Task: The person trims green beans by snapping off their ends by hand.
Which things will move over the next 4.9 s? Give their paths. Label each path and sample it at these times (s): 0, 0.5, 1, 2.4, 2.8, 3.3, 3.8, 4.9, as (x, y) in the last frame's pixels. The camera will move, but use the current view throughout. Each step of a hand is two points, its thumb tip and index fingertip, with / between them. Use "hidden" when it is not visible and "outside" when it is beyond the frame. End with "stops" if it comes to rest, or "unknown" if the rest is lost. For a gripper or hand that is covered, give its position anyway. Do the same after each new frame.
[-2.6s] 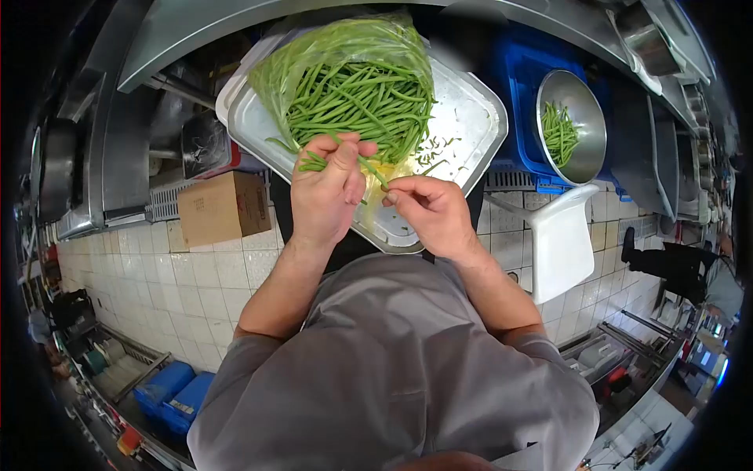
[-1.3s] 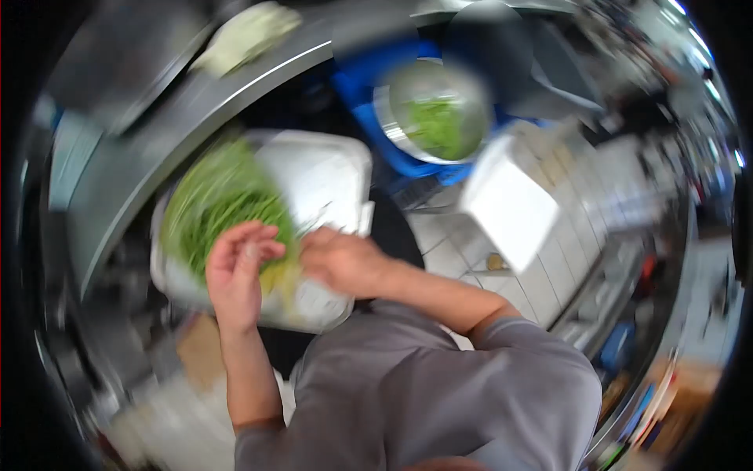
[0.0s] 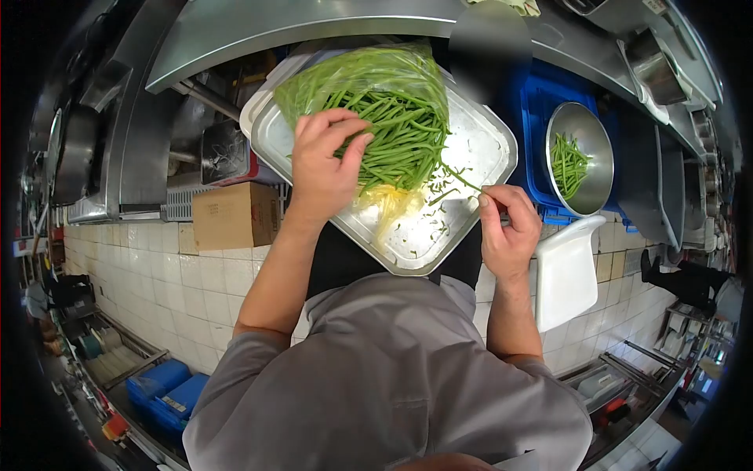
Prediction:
handful of green beans: (348, 132) (337, 128) (367, 162) (396, 226) (395, 221) (394, 220) (399, 218) (397, 215)
single green bean: (461, 179) (424, 202) (396, 220) hidden hidden hidden hidden hidden
left hand: (362, 136)/(362, 121) (313, 96)/(324, 80) (339, 134)/(350, 119) (400, 221)/(406, 216) (401, 222)/(404, 214) (394, 223)/(398, 211) (404, 221)/(406, 212) (402, 217)/(404, 208)
right hand: (485, 197)/(488, 192) (457, 209)/(456, 206) (419, 217)/(417, 195) (409, 212)/(403, 192) (409, 213)/(403, 202) (415, 210)/(414, 204) (423, 202)/(415, 203) (420, 215)/(418, 210)

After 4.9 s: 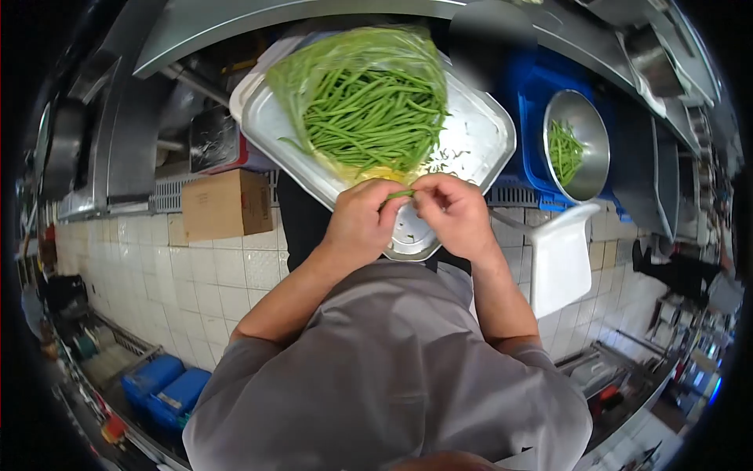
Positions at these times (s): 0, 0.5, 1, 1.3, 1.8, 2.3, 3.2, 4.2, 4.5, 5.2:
handful of green beans: (395, 197) (395, 196) (393, 197) (394, 197) (380, 197) (370, 172) (378, 181) (377, 166) stops
left hand: (401, 199)/(403, 190) (407, 199)/(406, 188) (404, 203)/(403, 194) (407, 205)/(406, 196) (379, 166)/(391, 163) (350, 148)/(359, 138) (360, 148)/(370, 144) (351, 138)/(357, 130) stops
right hand: (419, 197)/(417, 192) (442, 175)/(435, 168) (428, 203)/(426, 197) (429, 210)/(427, 200) (454, 180)/(441, 161) (415, 206)/(410, 192) (418, 201)/(412, 196) (409, 193)/(402, 184) (408, 194)/(401, 189) (418, 185)/(410, 184)

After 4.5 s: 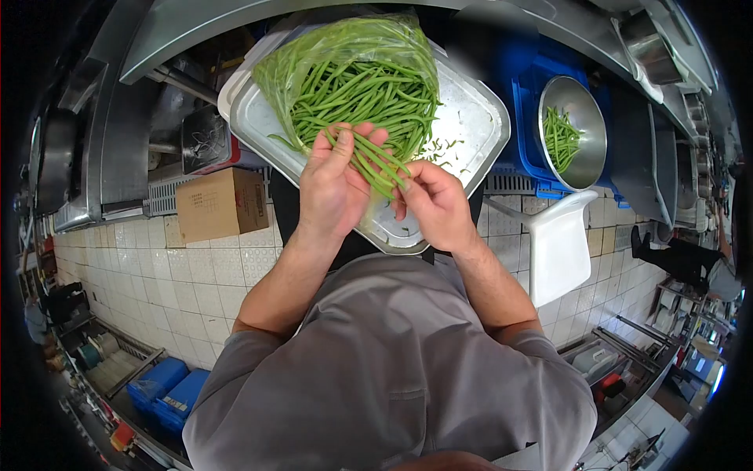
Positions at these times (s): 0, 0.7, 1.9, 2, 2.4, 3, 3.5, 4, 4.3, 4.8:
handful of green beans: (369, 161) (369, 159) (547, 136) (584, 132) hidden hidden hidden hidden hidden hidden
few slender green beans: (281, 140) (281, 140) (281, 140) (281, 140) (277, 141) (270, 142) (373, 181) (379, 191) (363, 158) (343, 167)
left hand: (341, 135)/(348, 125) (337, 135)/(344, 125) (548, 79)/(556, 97) (581, 86)/(569, 94) (262, 124)/(261, 113) (272, 148)/(274, 137) (363, 203)/(374, 188) (382, 196)/(387, 193) (342, 149)/(349, 142) (331, 164)/(339, 156)
right hand: (400, 187)/(393, 182) (410, 178)/(402, 176) (420, 196)/(415, 186) (424, 194)/(420, 185) (458, 179)/(452, 165) (442, 213)/(428, 204) (406, 164)/(396, 140) (420, 172)/(419, 157) (400, 195)/(400, 173) (393, 195)/(388, 189)

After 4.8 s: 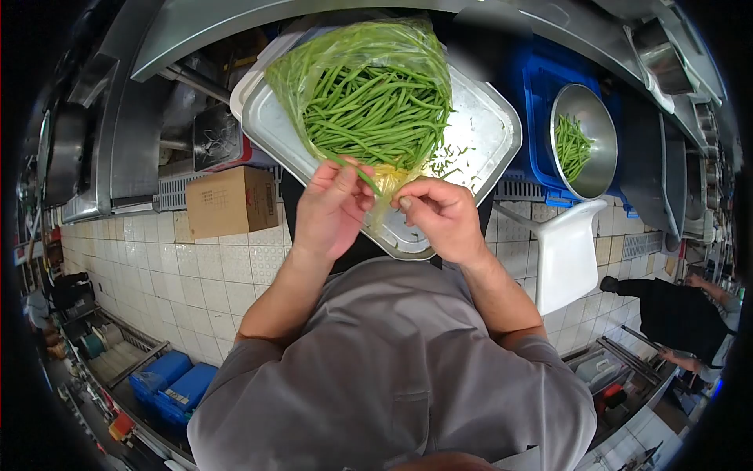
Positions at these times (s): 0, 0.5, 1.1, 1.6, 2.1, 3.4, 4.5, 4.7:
few slender green beans: (354, 172) (308, 173) (391, 209) (351, 164) (356, 175) (365, 193) (395, 195) (406, 201)
single green bean: hidden hidden hidden hidden hidden (448, 138) (440, 181) hidden
left hand: (343, 169)/(351, 161) (339, 179)/(343, 167) (398, 206)/(397, 194) (349, 153)/(357, 148) (358, 168)/(357, 164) (375, 193)/(396, 212) (414, 186)/(423, 185) (426, 197)/(431, 199)
right hand: (404, 202)/(399, 195) (383, 170)/(384, 164) (429, 200)/(425, 190) (417, 192)/(412, 174) (407, 197)/(404, 183) (444, 141)/(450, 134) (432, 227)/(427, 210) (454, 192)/(451, 181)

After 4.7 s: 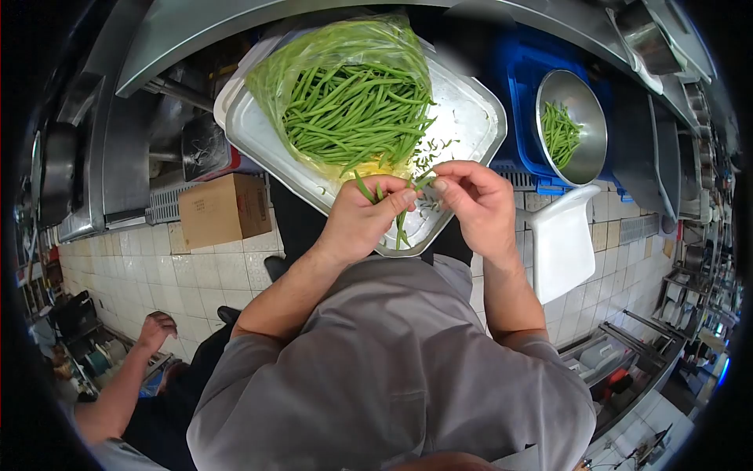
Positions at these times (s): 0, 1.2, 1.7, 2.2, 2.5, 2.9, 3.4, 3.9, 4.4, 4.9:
few slender green beans: (388, 198) (408, 210) (392, 208) (370, 169) (370, 170) (372, 168) (378, 161) (375, 169) (350, 180) (374, 169)
single green bean: hidden hidden hidden hidden hidden hidden hidden hidden (411, 124) (406, 158)
left hand: (408, 192)/(414, 194) (418, 208)/(419, 198) (412, 198)/(415, 196) (361, 149)/(377, 142) (354, 146)/(370, 140) (351, 144)/(369, 139) (354, 140)/(368, 135) (346, 143)/(362, 139) (360, 173)/(374, 179) (400, 162)/(408, 145)
right hand: (437, 186)/(433, 174) (435, 196)/(431, 195) (436, 187)/(430, 188) (430, 195)/(426, 179) (423, 191)/(419, 185) (424, 191)/(421, 186) (420, 187)/(416, 178) (408, 208)/(408, 204) (429, 135)/(432, 120) (437, 179)/(439, 166)

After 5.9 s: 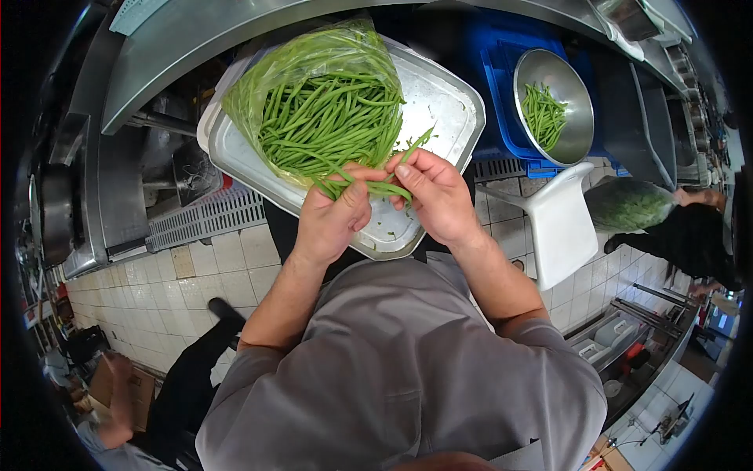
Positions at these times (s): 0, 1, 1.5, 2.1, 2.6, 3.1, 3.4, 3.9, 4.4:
few slender green beans: (358, 187) (340, 179) (339, 187) (334, 174) (342, 180) (332, 179) (346, 189) (369, 204) (382, 197)
left hand: (359, 178)/(378, 174) (343, 172)/(353, 167) (347, 178)/(356, 173) (312, 159)/(331, 150) (328, 169)/(344, 160) (326, 164)/(339, 157) (339, 168)/(358, 177) (382, 209)/(378, 221) (391, 200)/(379, 208)
right hand: (403, 165)/(389, 167) (390, 192)/(382, 184) (407, 164)/(402, 167) (391, 175)/(387, 162) (414, 143)/(408, 143) (387, 188)/(383, 184) (416, 164)/(405, 177) (399, 195)/(387, 184) (407, 165)/(402, 169)

